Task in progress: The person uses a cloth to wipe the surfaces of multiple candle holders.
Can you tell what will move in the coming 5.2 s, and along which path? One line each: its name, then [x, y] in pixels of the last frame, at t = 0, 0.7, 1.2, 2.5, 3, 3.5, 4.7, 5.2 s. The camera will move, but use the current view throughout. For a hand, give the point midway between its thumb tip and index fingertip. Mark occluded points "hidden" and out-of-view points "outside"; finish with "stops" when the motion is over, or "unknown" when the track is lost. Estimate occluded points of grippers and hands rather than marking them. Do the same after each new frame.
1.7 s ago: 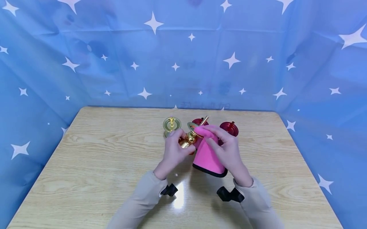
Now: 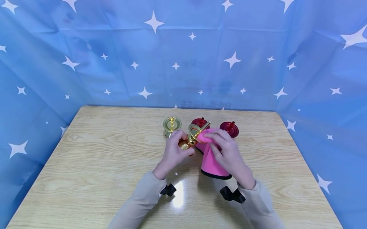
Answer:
gold candle holder: [193, 139] [198, 145] [195, 141] [200, 147] [198, 144] [200, 140] [193, 132] [195, 129]
pink cloth with black trim: [213, 155] [220, 146] [220, 148] [220, 148] [220, 152] [207, 165] [203, 161] [201, 158]
left hand: [194, 146] [198, 151] [197, 148] [201, 153] [200, 151] [202, 147] [197, 139] [200, 136]
right hand: [212, 139] [220, 132] [218, 137] [219, 135] [220, 136] [214, 138] [211, 143] [215, 143]

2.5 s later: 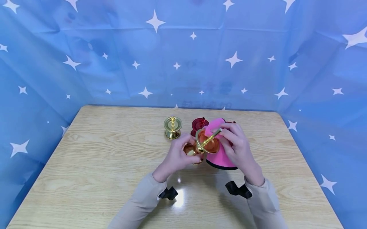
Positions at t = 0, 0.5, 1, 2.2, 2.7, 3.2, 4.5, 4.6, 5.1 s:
gold candle holder: [201, 146] [199, 144] [201, 140] [194, 131] [196, 129] [200, 128] [205, 123] stops
pink cloth with black trim: [221, 148] [221, 151] [207, 164] [204, 161] [202, 157] [204, 158] [208, 157] stops
left hand: [202, 153] [201, 151] [202, 147] [197, 139] [201, 135] [206, 139] [200, 135] stops
right hand: [220, 135] [221, 136] [215, 137] [212, 142] [216, 143] [219, 142] [214, 140] [212, 140] [217, 142]

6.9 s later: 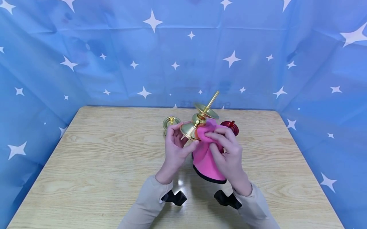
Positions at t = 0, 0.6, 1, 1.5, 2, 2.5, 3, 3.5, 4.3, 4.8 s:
gold candle holder: [200, 120] [197, 118] [194, 118] [196, 121] [195, 124] [196, 126] [194, 128] [164, 125] [140, 123] [137, 125]
pink cloth with black trim: [208, 153] [207, 156] [200, 159] [200, 159] [201, 159] [202, 159] [203, 158] [209, 153] [233, 151] [252, 157]
left hand: [196, 133] [194, 131] [193, 131] [196, 131] [198, 132] [201, 133] [199, 130] [173, 127] [149, 126] [146, 128]
right hand: [214, 137] [213, 135] [213, 138] [212, 139] [213, 139] [215, 140] [216, 139] [228, 137] [260, 134] [281, 141]

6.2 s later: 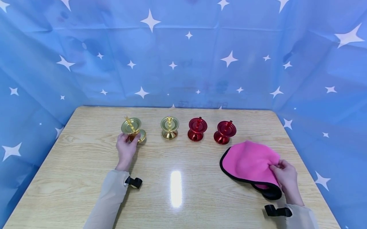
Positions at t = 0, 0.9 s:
right hand: [277, 165] [287, 157]

